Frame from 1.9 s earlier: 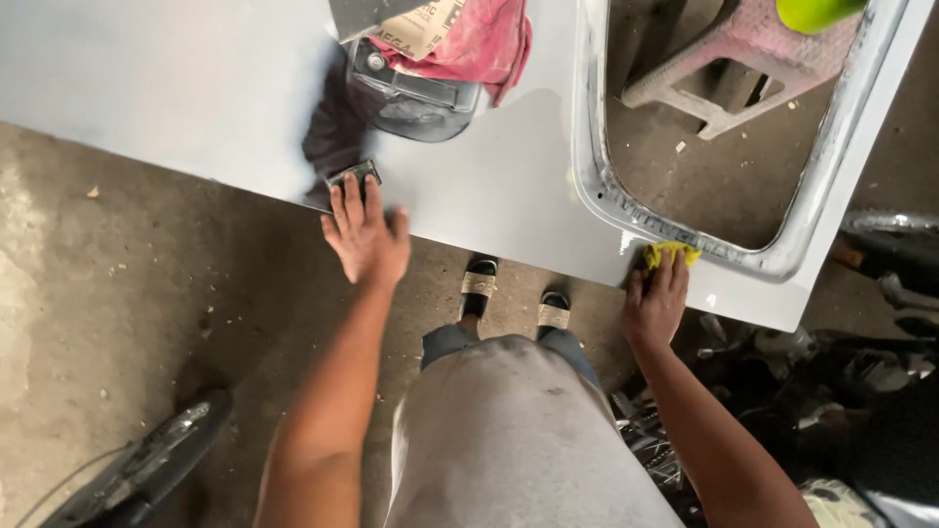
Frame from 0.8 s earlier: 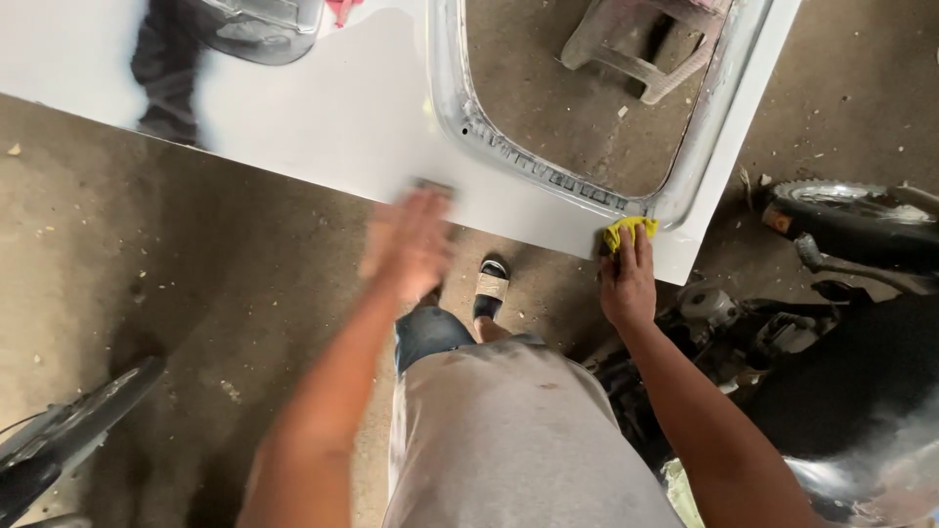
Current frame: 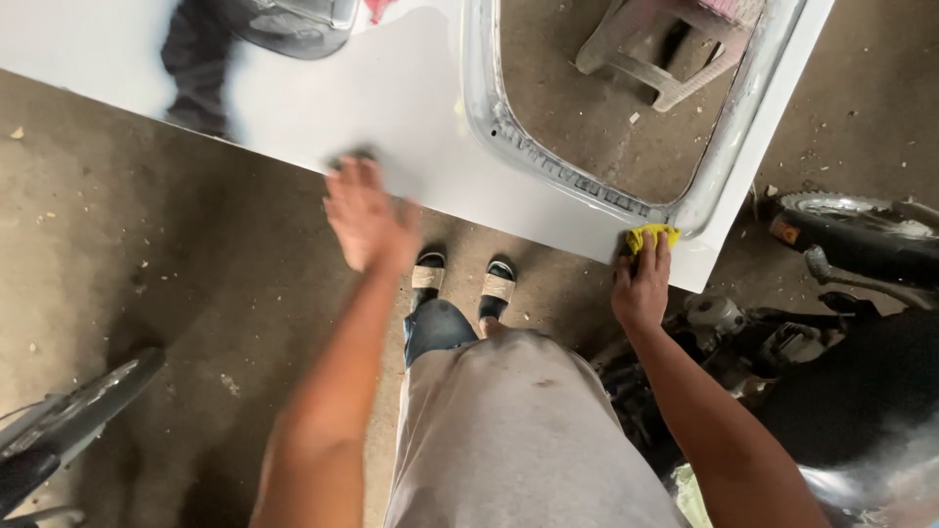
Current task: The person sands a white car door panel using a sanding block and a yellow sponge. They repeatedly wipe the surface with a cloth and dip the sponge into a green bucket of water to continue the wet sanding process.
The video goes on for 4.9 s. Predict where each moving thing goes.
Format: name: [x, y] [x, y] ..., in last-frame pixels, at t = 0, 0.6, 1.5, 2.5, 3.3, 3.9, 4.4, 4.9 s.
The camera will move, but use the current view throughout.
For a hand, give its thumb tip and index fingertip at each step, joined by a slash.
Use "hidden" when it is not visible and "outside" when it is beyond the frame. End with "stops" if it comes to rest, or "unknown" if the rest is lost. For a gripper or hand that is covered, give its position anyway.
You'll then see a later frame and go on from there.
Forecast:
dark sanding block: [354, 161] [244, 122] [378, 176] [534, 200] [544, 201] [600, 225] [590, 218] [711, 265]
yellow and grey sponge cloth: [650, 239] [466, 182] [610, 254] [650, 241] [331, 123] [352, 119] [464, 148] [666, 245]
left hand: [411, 195]/[364, 160] [276, 177]/[260, 124] [360, 221]/[382, 178] [554, 278]/[543, 200] [376, 164]/[335, 120] [392, 157]/[366, 106] [485, 188]/[480, 141] [665, 280]/[679, 255]
right hand: [624, 259]/[645, 229] [453, 212]/[460, 175] [587, 257]/[622, 246] [644, 242]/[653, 228] [519, 249]/[543, 205] [560, 251]/[604, 228] [564, 252]/[586, 219] [694, 284]/[708, 264]

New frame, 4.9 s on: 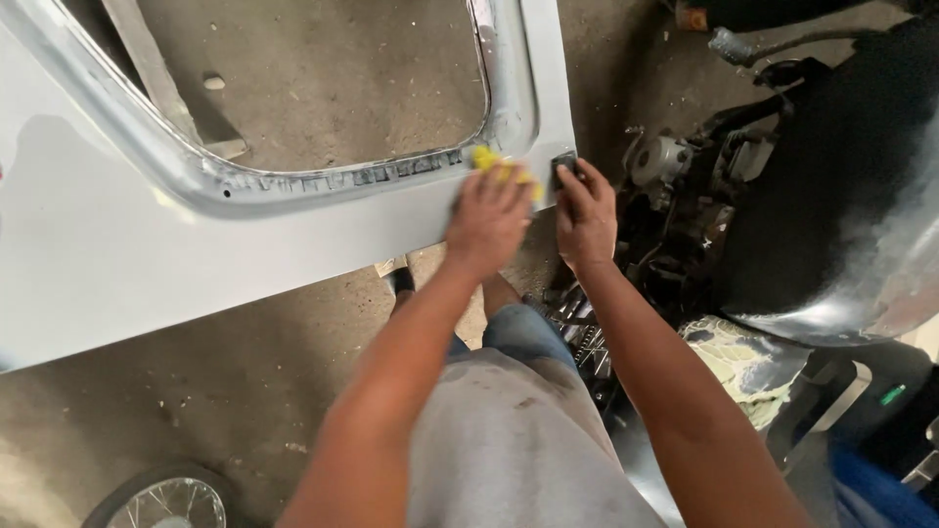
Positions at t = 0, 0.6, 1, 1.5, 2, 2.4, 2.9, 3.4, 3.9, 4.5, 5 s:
dark sanding block: [566, 167] [416, 196] [555, 185] [315, 248] [549, 145] outside [550, 47] [555, 110] outside [614, 89] [622, 105]
yellow and grey sponge cloth: [506, 175] [196, 255] [211, 248] [210, 254] [426, 197] [506, 151] [506, 155] [503, 157] [530, 130] outside outside
left hand: [526, 214]/[527, 177] [250, 259]/[198, 232] [259, 253]/[210, 231] [268, 262]/[220, 231] [445, 236]/[439, 193] [527, 181]/[532, 146] [532, 187]/[533, 145] [533, 192]/[531, 146] [559, 166]/[568, 138] [565, 25]/outside outside
right hand: [562, 196]/[562, 169] [413, 221]/[409, 196] [547, 184]/[551, 171] [350, 269]/[310, 252] [546, 170]/[535, 144] outside [559, 86]/[538, 48] [569, 151]/[551, 112] outside [612, 106]/[616, 86] [623, 125]/[625, 102]

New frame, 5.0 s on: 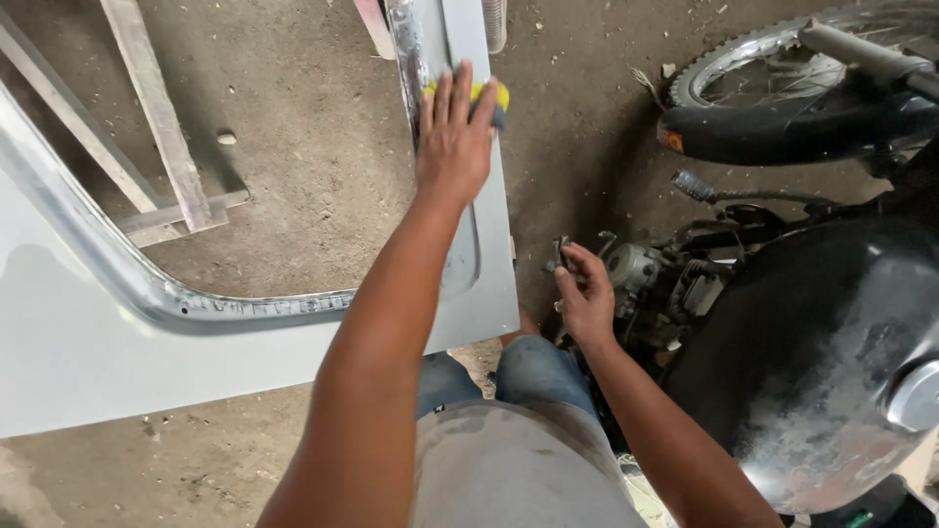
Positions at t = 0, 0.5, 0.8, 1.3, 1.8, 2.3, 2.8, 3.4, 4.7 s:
dark sanding block: [562, 254] [512, 251] [472, 309] [381, 345] [358, 371] [351, 372] [331, 367] [264, 352] [433, 358]
yellow and grey sponge cloth: [468, 100] [456, 293] [290, 310] [171, 339] [177, 336] [176, 339] [280, 344] [138, 343] [294, 347]
left hand: [484, 126]/[500, 78] [448, 329]/[469, 302] [301, 344]/[302, 317] [206, 366]/[184, 332] [219, 362]/[196, 329] [219, 359]/[196, 328] [311, 372]/[301, 338] [179, 365]/[156, 333] [314, 381]/[313, 349]
right hand: [560, 273]/[565, 251] [514, 274]/[513, 248] [476, 331]/[470, 308] [382, 352]/[385, 335] [377, 393]/[350, 374] [371, 396]/[358, 375] [346, 388]/[333, 370] [290, 372]/[271, 350] [424, 374]/[436, 358]

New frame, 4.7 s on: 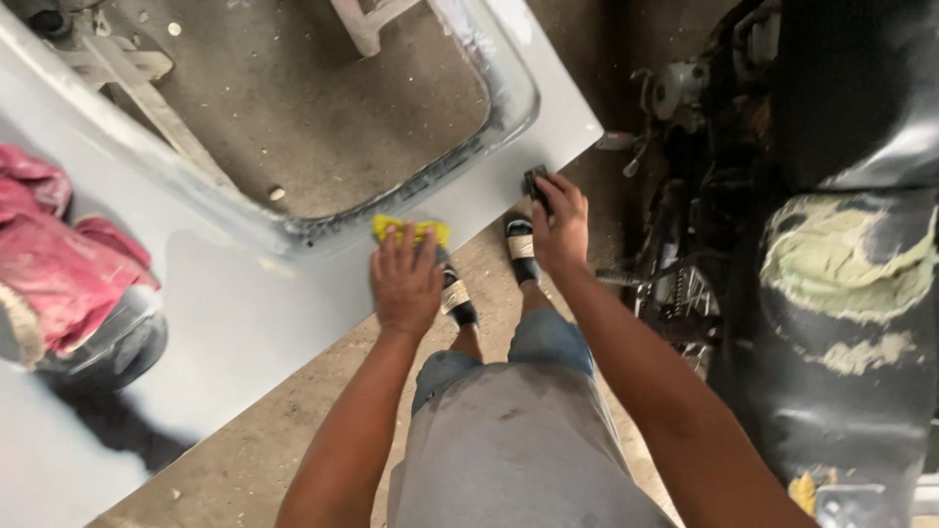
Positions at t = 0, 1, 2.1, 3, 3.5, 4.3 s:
dark sanding block: [537, 183] [561, 139] [471, 196] [379, 254] [457, 220] [576, 116]
yellow and grey sponge cloth: [411, 233] [314, 277] [200, 382] [204, 379] [244, 352] [343, 252]
left hand: [441, 263]/[427, 227] [348, 296]/[323, 270] [242, 385]/[206, 364] [247, 381]/[208, 362] [288, 355]/[250, 338] [386, 254]/[350, 237]
right hand: [536, 206]/[540, 180] [563, 157]/[564, 131] [474, 218]/[474, 192] [386, 268]/[371, 246] [472, 236]/[450, 211] [575, 136]/[577, 110]

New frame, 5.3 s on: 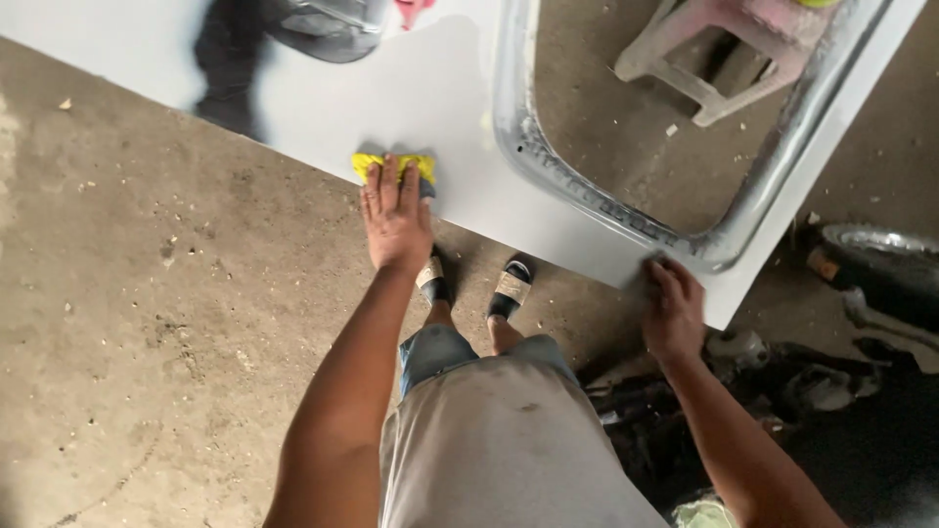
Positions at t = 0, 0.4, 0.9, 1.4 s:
dark sanding block: [654, 267] [466, 185] [424, 181] [372, 154]
yellow and grey sponge cloth: [395, 170] [390, 169] [267, 117] [212, 96]
left hand: [417, 200]/[406, 161] [407, 202]/[398, 159] [301, 145]/[280, 105] [248, 122]/[225, 85]
right hand: [656, 293]/[653, 264] [486, 212]/[469, 190] [436, 202]/[417, 182] [389, 182]/[369, 160]

